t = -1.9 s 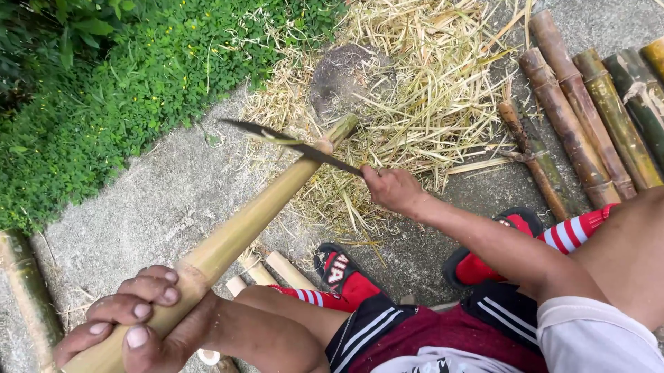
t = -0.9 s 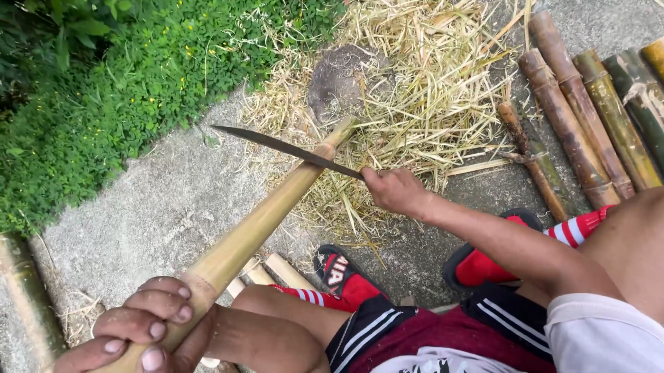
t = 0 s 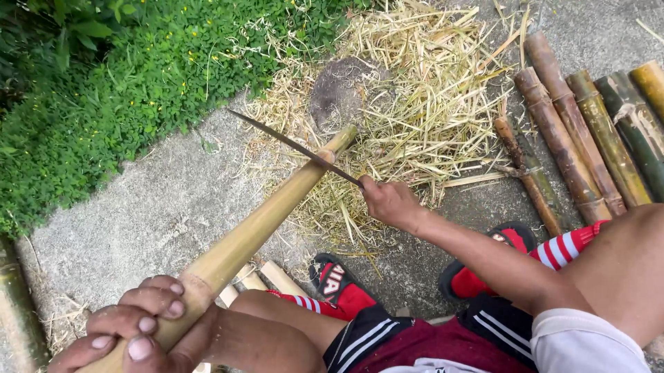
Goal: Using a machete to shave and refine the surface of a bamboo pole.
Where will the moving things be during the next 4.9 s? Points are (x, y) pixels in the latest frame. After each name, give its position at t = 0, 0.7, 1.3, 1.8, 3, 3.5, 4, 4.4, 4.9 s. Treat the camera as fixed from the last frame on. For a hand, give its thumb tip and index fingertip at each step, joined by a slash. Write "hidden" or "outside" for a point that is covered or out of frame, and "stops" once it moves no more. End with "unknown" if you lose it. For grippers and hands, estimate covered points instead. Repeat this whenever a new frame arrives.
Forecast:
long pale shaved bamboo pole: (261, 221) (259, 228) (258, 222) (256, 232) (249, 232) (231, 233) (241, 230) (241, 222) (246, 231)
machete with wrapped handle: (322, 162) (329, 160) (323, 160) (362, 153) (329, 163) (372, 146) (334, 151) (331, 144) (328, 156)
left hand: (125, 341)/(97, 352) (112, 356)/(85, 361) (107, 332)/(86, 345) (99, 345)/(94, 360) (88, 327)/(69, 344) (74, 320)/(66, 330) (102, 320)/(80, 328) (89, 325)/(72, 336) (89, 336)/(81, 345)
right hand: (371, 187)/(368, 185) (370, 186)/(371, 186) (370, 188)/(370, 192) (381, 178)/(381, 182) (370, 180)/(370, 181) (385, 177)/(389, 182) (364, 176)/(375, 187) (358, 166)/(368, 186) (359, 171)/(374, 192)

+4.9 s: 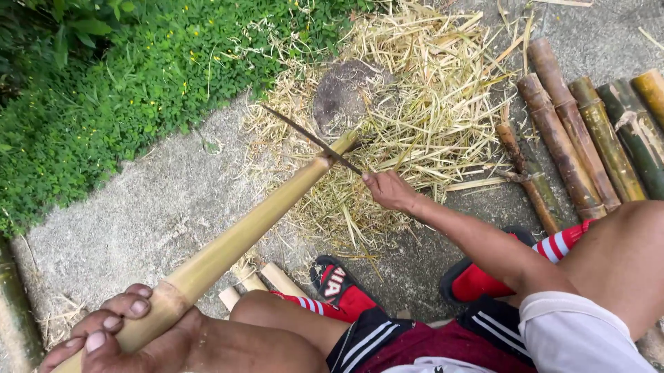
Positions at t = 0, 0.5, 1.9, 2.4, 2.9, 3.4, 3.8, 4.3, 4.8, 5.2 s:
machete with wrapped handle: (332, 153) (353, 138) (350, 132) (356, 145) (345, 137) (336, 145) (357, 137) (348, 138) (362, 140) (335, 153)
left hand: (85, 334)/(76, 343) (88, 346)/(77, 349) (98, 333)/(86, 349) (115, 347)/(93, 351) (126, 335)/(100, 343) (96, 318)/(81, 332) (89, 333)/(70, 351) (82, 329)/(59, 336) (96, 330)/(65, 334) (89, 332)/(77, 348)
right hand: (362, 170)/(376, 191) (372, 157)/(381, 180) (371, 157)/(384, 181) (374, 159)/(389, 182) (371, 160)/(387, 179) (365, 165)/(376, 188) (375, 151)/(383, 177) (371, 158)/(380, 179) (376, 161)/(387, 183) (361, 173)/(374, 195)

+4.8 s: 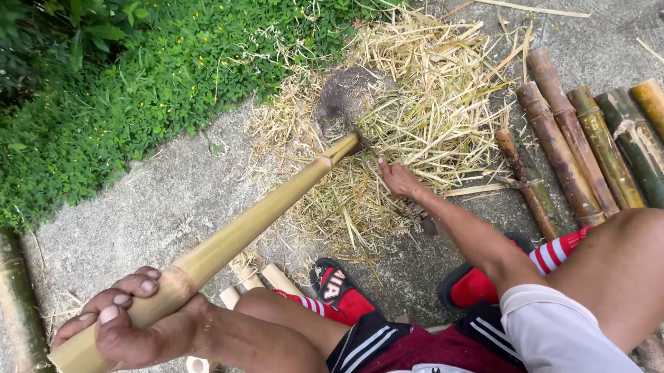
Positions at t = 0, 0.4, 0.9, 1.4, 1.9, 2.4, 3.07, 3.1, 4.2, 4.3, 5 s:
long pale shaved bamboo pole: (249, 223) (251, 227) (251, 229) (245, 224) (267, 89) (358, 139) (362, 130) (360, 130) (380, 123) (380, 123) (373, 122)
machete with wrapped handle: (365, 143) (338, 154) (329, 156) (368, 136) (440, 173) (477, 207) (394, 200) (391, 198) (386, 177) (385, 174) (376, 168)
left hand: (106, 317)/(75, 320) (99, 317)/(87, 332) (108, 320)/(97, 339) (119, 295)/(86, 312) (364, 142)/(344, 130) (356, 179)/(354, 171) (358, 183)/(363, 176) (358, 183)/(363, 175) (381, 184)/(374, 172) (382, 185)/(373, 173) (383, 200)/(363, 183)
right hand: (378, 163)/(389, 185) (364, 174)/(376, 197) (359, 183)/(371, 206) (386, 163)/(396, 188) (448, 198)/(431, 201) (486, 209)/(468, 186) (422, 214)/(405, 194) (421, 212)/(404, 192) (399, 185)/(390, 173) (398, 184)/(390, 172) (394, 186)/(383, 168)

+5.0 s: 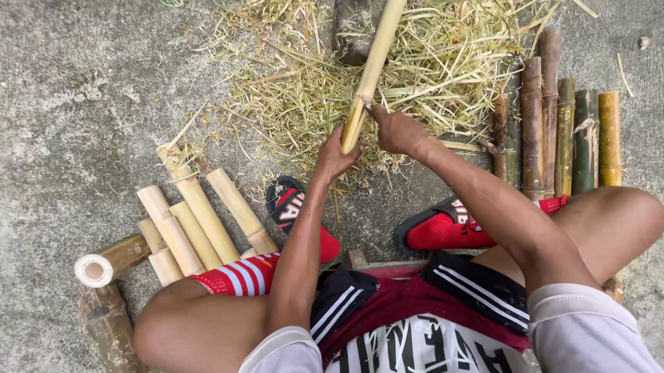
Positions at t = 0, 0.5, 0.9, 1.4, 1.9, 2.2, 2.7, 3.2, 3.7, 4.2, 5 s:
long pale shaved bamboo pole: (379, 52) (365, 61) stops
machete with wrapped handle: (369, 109) (365, 110) (363, 116) (358, 136) (364, 121) (361, 129) (361, 126) (364, 133) (361, 127) (359, 133) (361, 133)
left hand: (361, 150)/(340, 125) (354, 141)/(337, 124) (350, 140)/(336, 127) (347, 141)/(338, 133) (349, 143)/(340, 141) (351, 142)/(340, 140) (350, 142)/(341, 145) stops
right hand: (386, 136)/(376, 112) (378, 123)/(377, 120) (380, 128)/(377, 125) (375, 144)/(370, 136) (380, 135)/(378, 133) (381, 142)/(376, 136) (381, 138)/(376, 133) (380, 151)/(377, 148) (378, 138)/(377, 135) (377, 145)/(374, 141) (380, 144)/(378, 143)

